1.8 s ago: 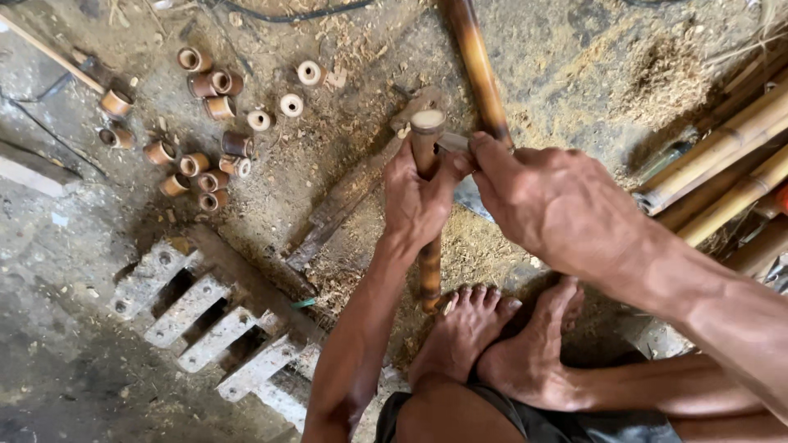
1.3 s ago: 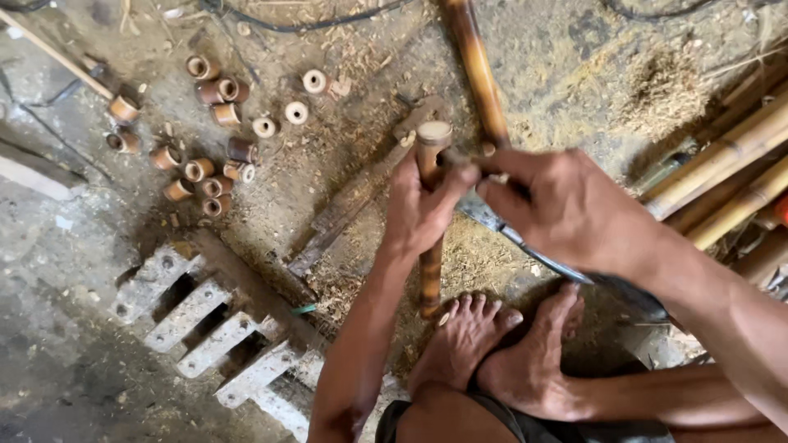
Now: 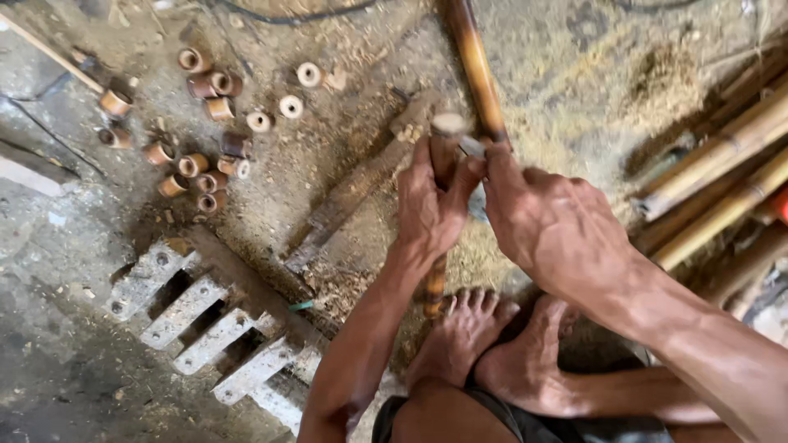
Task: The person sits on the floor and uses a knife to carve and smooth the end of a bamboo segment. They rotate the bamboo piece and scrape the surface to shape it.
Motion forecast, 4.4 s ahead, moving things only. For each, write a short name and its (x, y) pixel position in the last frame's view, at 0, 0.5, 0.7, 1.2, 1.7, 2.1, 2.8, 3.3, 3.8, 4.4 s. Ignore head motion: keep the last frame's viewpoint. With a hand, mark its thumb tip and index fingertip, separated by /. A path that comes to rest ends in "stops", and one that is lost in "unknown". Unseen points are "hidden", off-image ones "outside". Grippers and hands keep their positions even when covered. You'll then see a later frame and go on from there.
scorched bamboo pipe stem with side hole: (441, 212) (433, 214) (419, 215) (426, 215) (427, 236) (423, 239) (420, 235) stops
carving knife with long dark wooden handle: (523, 203) (560, 238) (511, 200) (503, 185) (498, 188) (505, 190) (507, 178) (518, 170) (528, 145) (531, 145)
left hand: (478, 161)/(462, 144) (465, 168)/(461, 160) (448, 172)/(450, 147) (448, 154)/(438, 143) (443, 160)/(445, 179) (446, 153)/(449, 187) (440, 157)/(447, 179) (435, 157)/(439, 181) (442, 158)/(445, 176) (450, 160)/(444, 187)
right hand: (526, 193)/(494, 133) (480, 188)/(497, 220) (487, 180)/(491, 205) (473, 167)/(469, 159) (469, 160)/(464, 171) (458, 152)/(462, 164) (467, 165)/(464, 164) (472, 162)/(468, 158) (469, 151)/(464, 148) (473, 148)/(482, 153)

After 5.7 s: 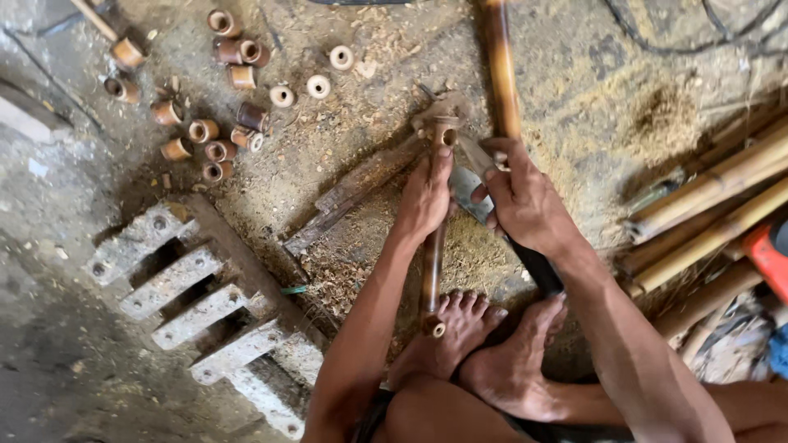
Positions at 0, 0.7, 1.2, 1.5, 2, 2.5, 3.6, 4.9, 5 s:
carving knife with long dark wooden handle: (510, 215) (521, 218) (513, 214) (494, 220) (507, 215) (495, 217) (512, 206) (515, 187) (515, 188)
left hand: (449, 150)/(454, 175) (446, 161)/(447, 185) (457, 161)/(445, 187) (456, 154)/(452, 182) (466, 151)/(452, 182) (459, 150)/(450, 184) (453, 150)/(453, 180) (465, 161)/(453, 180) (461, 161)/(450, 182)
right hand: (492, 171)/(487, 149) (479, 183)/(467, 157) (475, 185)/(473, 149) (461, 167)/(452, 167) (481, 192)/(479, 148) (454, 177)/(462, 172) (477, 151)/(465, 164) (483, 167)/(486, 162) (488, 165)/(489, 161)

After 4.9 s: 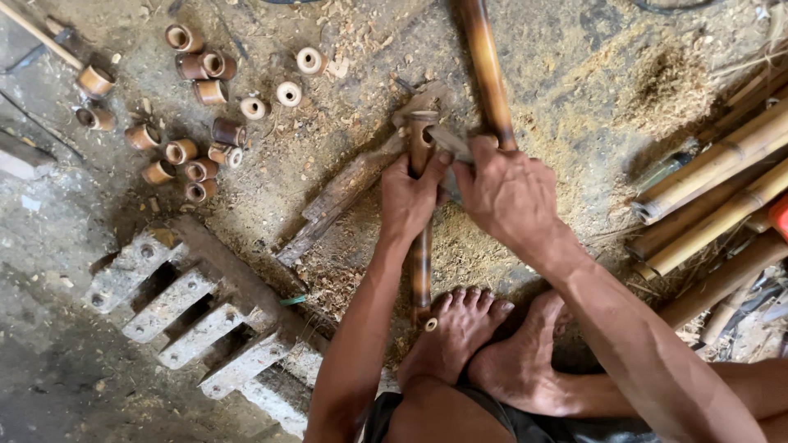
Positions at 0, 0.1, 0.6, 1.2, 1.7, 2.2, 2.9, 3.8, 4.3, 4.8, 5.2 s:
scorched bamboo pipe stem with side hole: (421, 221) (421, 223) (421, 222) (422, 221) (416, 220) (406, 215) (379, 134) (393, 137) (385, 145) (380, 154) (380, 146)
carving knife with long dark wooden handle: (502, 182) (506, 180) (532, 165) (546, 148) (527, 170) (514, 185) (609, 131) (692, 62) (679, 51) (659, 123) (528, 119)
left hand: (451, 156)/(441, 176) (447, 156)/(438, 179) (455, 147)/(443, 177) (454, 147)/(440, 174) (438, 148)/(434, 179) (429, 165)/(421, 162) (422, 92)/(418, 74) (436, 82)/(431, 71) (415, 63)/(400, 104) (418, 64)/(406, 121) (406, 69)/(401, 99)
right hand: (466, 164)/(470, 158) (474, 159)/(476, 154) (469, 142)/(479, 161) (473, 155)/(473, 158) (460, 138)/(453, 140) (455, 170)/(437, 159) (432, 79)/(471, 107) (448, 52)/outside (438, 61)/outside (375, 113)/outside (397, 77)/(437, 140)

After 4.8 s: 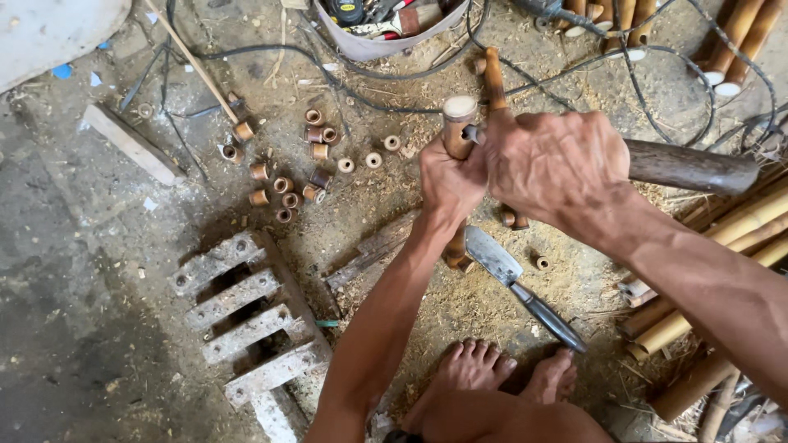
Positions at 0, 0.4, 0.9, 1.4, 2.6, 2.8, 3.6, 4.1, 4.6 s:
scorched bamboo pipe stem with side hole: (457, 185) (454, 184) (463, 184) (466, 188) (473, 189) (472, 190) (475, 186) (479, 187) (481, 187)
carving knife with long dark wooden handle: (613, 158) (552, 163) (631, 145) (568, 175) (640, 136) (619, 168) (596, 183) (644, 157) (595, 180)
left hand: (490, 137)/(476, 167) (478, 142)/(473, 157) (490, 146)/(483, 167) (492, 155)/(490, 157) (501, 158)/(495, 161) (500, 161)/(495, 157) (505, 157)/(493, 150) (514, 155)/(500, 162) (508, 159)/(496, 152)
right hand: (475, 145)/(492, 53) (483, 136)/(500, 170) (503, 133)/(538, 155) (494, 149)/(513, 178) (517, 152)/(557, 170) (517, 154)/(531, 183) (506, 151)/(522, 185) (522, 135)/(553, 175) (513, 158)/(528, 194)

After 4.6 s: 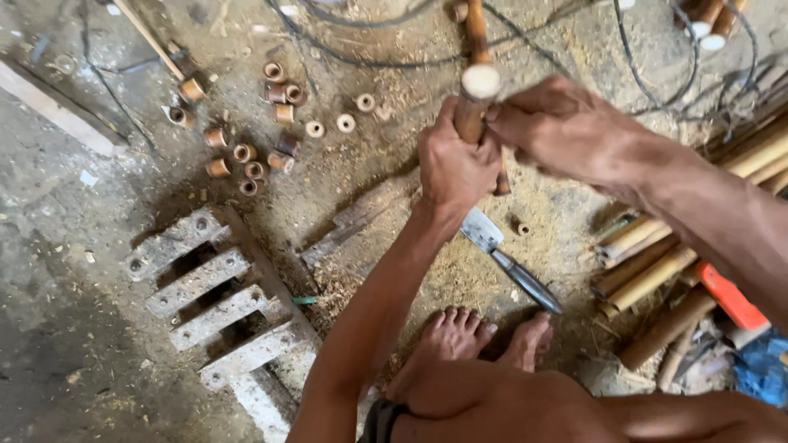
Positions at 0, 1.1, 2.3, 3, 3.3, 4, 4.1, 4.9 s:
scorched bamboo pipe stem with side hole: (464, 154) (464, 152) (443, 147) (446, 146) (447, 149) (448, 141) (438, 145) (454, 152)
carving knife with long dark wooden handle: (591, 148) (664, 92) (551, 165) (555, 177) (631, 124) (624, 114) (608, 116) (606, 158)
left hand: (493, 122)/(481, 114) (504, 122)/(493, 129) (475, 115)/(471, 124) (479, 107)/(473, 116) (492, 100)/(470, 124) (477, 77)/(487, 58) (459, 82)/(465, 47) (483, 105)/(477, 120)
right hand: (501, 122)/(517, 163) (535, 135)/(578, 114) (469, 100)/(476, 142) (472, 129)/(472, 147) (510, 87)/(532, 130) (486, 87)/(513, 67) (478, 110)/(488, 61) (512, 120)/(528, 153)

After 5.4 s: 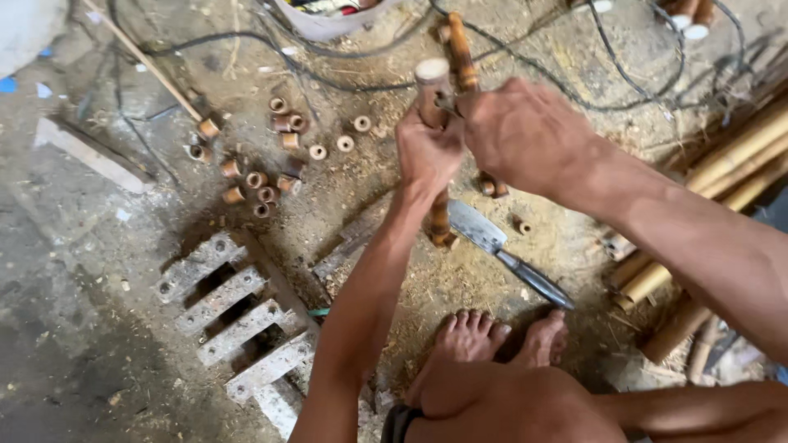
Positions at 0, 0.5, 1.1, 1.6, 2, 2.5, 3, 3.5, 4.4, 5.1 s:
scorched bamboo pipe stem with side hole: (437, 155) (431, 165) (440, 165) (429, 165) (427, 172) (432, 176) (428, 169) (422, 172) (425, 169) (438, 165)
carving knife with long dark wooden handle: (560, 150) (567, 136) (603, 117) (584, 118) (560, 146) (586, 142) (570, 133) (561, 147) (560, 87) (542, 149)
left hand: (464, 115)/(458, 114) (456, 123)/(451, 132) (476, 124)/(466, 128) (457, 114)/(455, 105) (457, 138)/(447, 151) (464, 128)/(459, 132) (451, 125)/(450, 132) (433, 125)/(434, 117) (456, 132)/(450, 146) (460, 141)/(456, 148)
right hand: (472, 117)/(488, 159) (470, 115)/(494, 151) (492, 103)/(513, 130) (425, 152)/(482, 110) (459, 124)/(479, 133) (471, 142)/(484, 109) (460, 120)/(497, 145) (434, 129)/(443, 84) (500, 123)/(493, 119) (469, 139)/(485, 168)

